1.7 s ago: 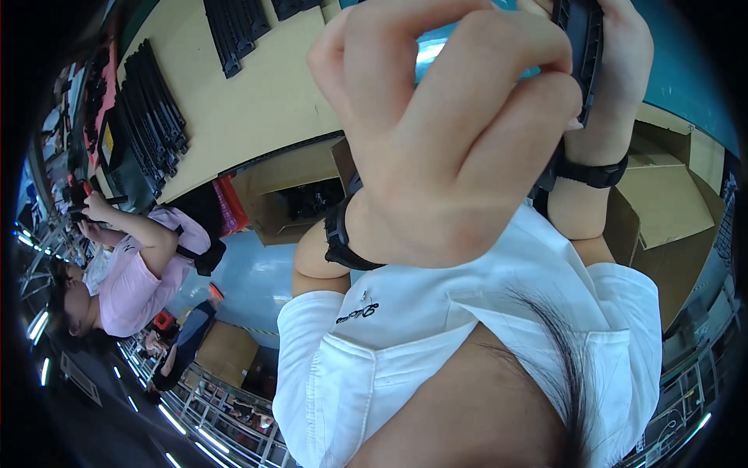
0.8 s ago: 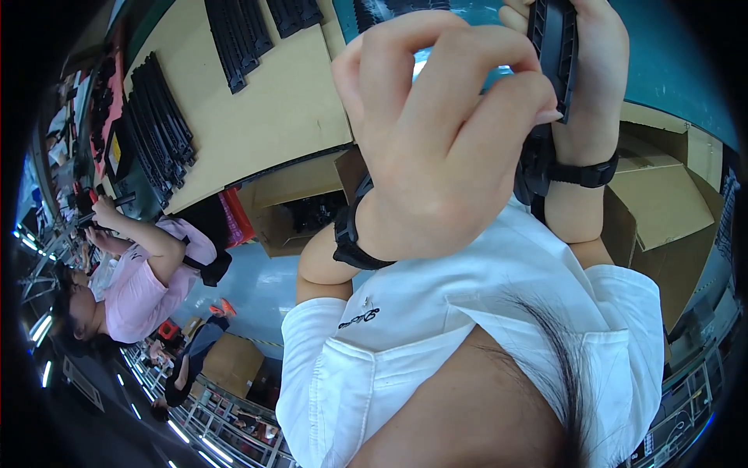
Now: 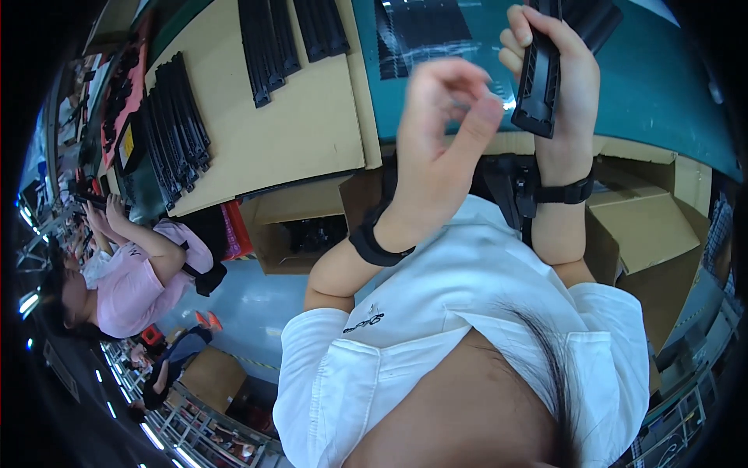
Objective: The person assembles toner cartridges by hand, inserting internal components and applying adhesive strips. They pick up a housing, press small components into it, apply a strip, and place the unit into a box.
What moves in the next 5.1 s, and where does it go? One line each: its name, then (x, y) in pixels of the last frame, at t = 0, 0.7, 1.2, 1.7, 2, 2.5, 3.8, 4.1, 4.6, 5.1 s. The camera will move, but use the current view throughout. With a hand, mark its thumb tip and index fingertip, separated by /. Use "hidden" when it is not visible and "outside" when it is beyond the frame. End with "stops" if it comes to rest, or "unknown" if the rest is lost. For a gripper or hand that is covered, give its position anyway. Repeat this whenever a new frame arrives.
long black plastic housing: (540, 68) (482, 11) (234, 53) stops
clear sheet of black adhesive strips: (423, 29) (423, 29) (423, 29) (422, 7) outside outside (440, 65) (445, 71) (423, 73) (417, 77)
bunch of black plastic housings: (594, 21) (594, 21) (594, 21) (594, 21) (594, 21) (594, 21) (594, 21) (594, 21) (576, 31) (594, 44)
left hand: (503, 104)/(509, 107) (458, 96)/(477, 126) (235, 82)/(256, 96) (390, 93)/(346, 62) (425, 40)/(361, 6) (395, 47)/(392, 58) (411, 136)/(405, 112) (419, 131)/(410, 108) (410, 132)/(396, 111) (426, 149)/(408, 121)
right hand: (531, 16)/outside outside (438, 34)/outside outside unknown

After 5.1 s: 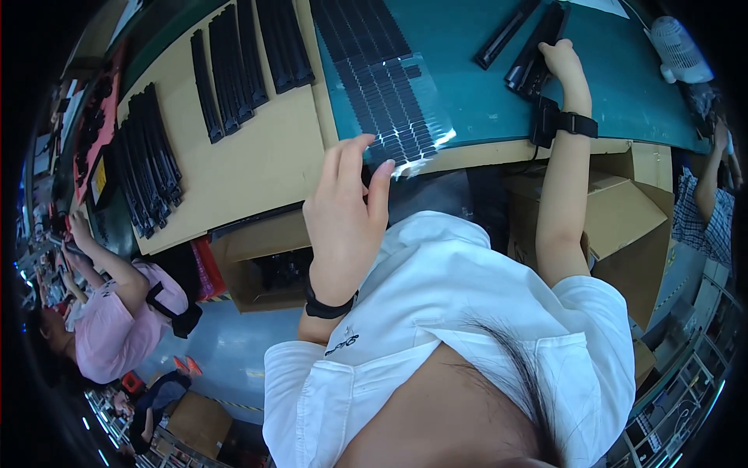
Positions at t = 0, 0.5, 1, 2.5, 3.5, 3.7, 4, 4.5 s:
bunch of black plastic housings: (538, 49) (473, 58) (340, 91) (378, 66) (343, 130) (336, 131) (363, 133) (383, 133)
left hand: (387, 166)/(369, 141) (497, 124)/(477, 90) (361, 106)/(376, 96) (420, 106)/(415, 117) (347, 112)/(393, 116) (352, 113)/(399, 122) (379, 103)/(420, 120) (412, 108)/(440, 143)
right hand: (538, 43)/(560, 47) (501, 47)/(501, 21) (473, 81)/(459, 61) (540, 15)/(561, 26) (397, 110)/(387, 95) (376, 91)/(364, 61) (373, 44)/(374, 43) (384, 57)/(378, 63)

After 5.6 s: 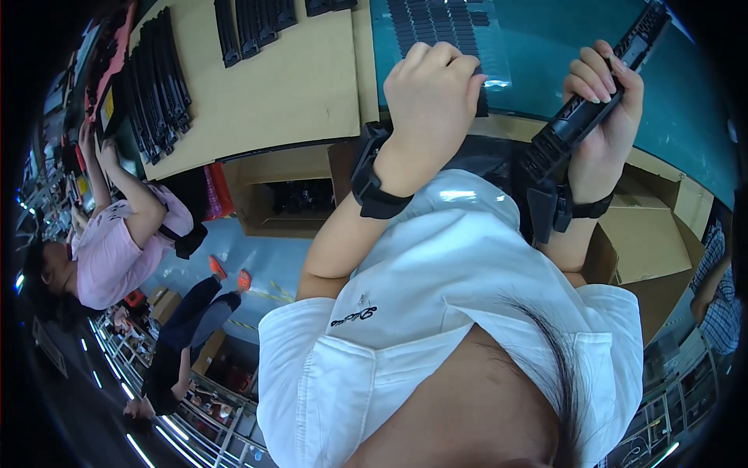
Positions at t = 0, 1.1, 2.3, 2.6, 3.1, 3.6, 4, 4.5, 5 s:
bunch of black plastic housings: (598, 94) (586, 99) (586, 104) (592, 105) (586, 103) (574, 96) (552, 83) (609, 101) (602, 88)
left hand: (478, 79)/(475, 68) (474, 72)/(462, 73) (530, 169)/(520, 145) (529, 172)/(517, 144) (543, 149)/(529, 117) (549, 142)/(532, 120) (498, 159)/(495, 157) (304, 120)/(333, 137) (275, 135)/(294, 143)
right hand: (619, 67)/(612, 60) (614, 28)/(615, 41) (602, 18)/(608, 43) (603, 17)/(610, 41) (609, 21)/(613, 42) (625, 44)/(619, 45) (575, 47)/(570, 51) (623, 73)/(616, 69) (610, 72)/(605, 70)

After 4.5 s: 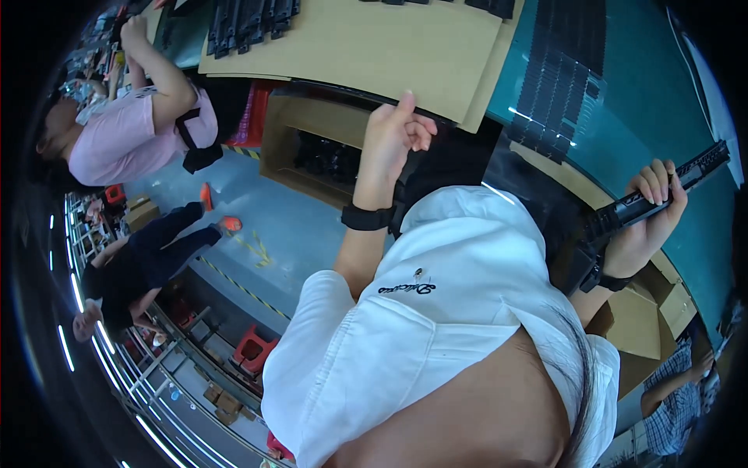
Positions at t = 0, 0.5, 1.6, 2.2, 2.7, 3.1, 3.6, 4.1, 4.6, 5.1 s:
bunch of black plastic housings: (657, 193) (656, 181) (532, 4) (537, 7) (635, 102) (664, 182) (640, 174) (636, 180) stops
left hand: (406, 84)/(421, 112) (370, 82)/(384, 100) (356, 108)/(377, 123) (369, 95)/(389, 111) (379, 90)/(393, 114) (545, 124)/(541, 119) (557, 123)/(559, 120) (598, 175)/(582, 174) (592, 202)/(577, 200) (588, 199)/(575, 196)
right hand: (675, 178)/(671, 172) (667, 173)/(663, 169) outside outside (646, 72)/(639, 60) (688, 172)/(683, 161) (673, 145)/(667, 145) (680, 131)/(674, 135) stops

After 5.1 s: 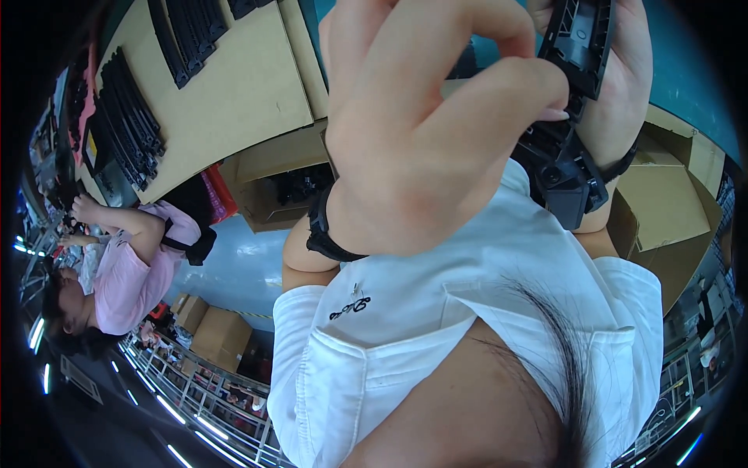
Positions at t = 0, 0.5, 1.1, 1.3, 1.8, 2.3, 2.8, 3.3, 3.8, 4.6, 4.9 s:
bunch of black plastic housings: (579, 53) (572, 50) (579, 57) (579, 57) (562, 49) (564, 41) (558, 44) (568, 51) (574, 56) stops
left hand: (487, 143)/(479, 139) (461, 132)/(463, 130) (468, 123)/(474, 128) (481, 111)/(484, 118) (536, 78)/(526, 105) (477, 49)/(471, 40) (450, 36)/(445, 38) (486, 95)/(481, 94) (494, 120)/(483, 119) (506, 105)/(489, 108) (531, 90)/(509, 98)

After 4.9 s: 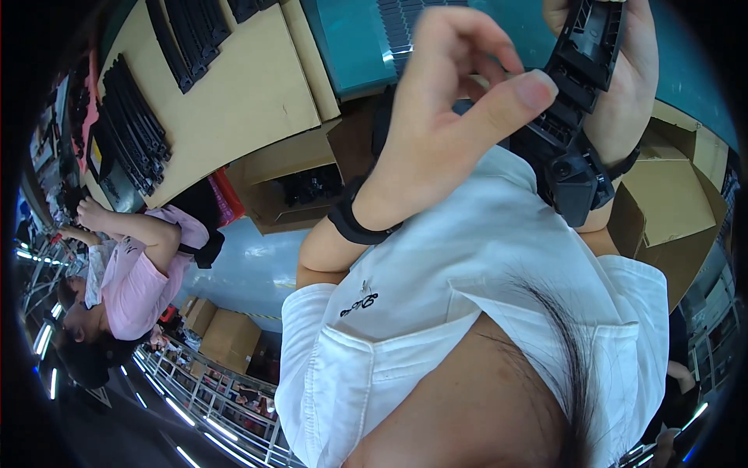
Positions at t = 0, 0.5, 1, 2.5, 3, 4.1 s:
bunch of black plastic housings: (583, 58) (579, 58) (577, 59) (614, 73) (618, 78) (614, 82)
left hand: (552, 96)/(528, 103) (566, 122)/(552, 130) (519, 72)/(529, 99) (559, 137)/(551, 136) (568, 142)/(556, 141) (607, 140)/(582, 153)

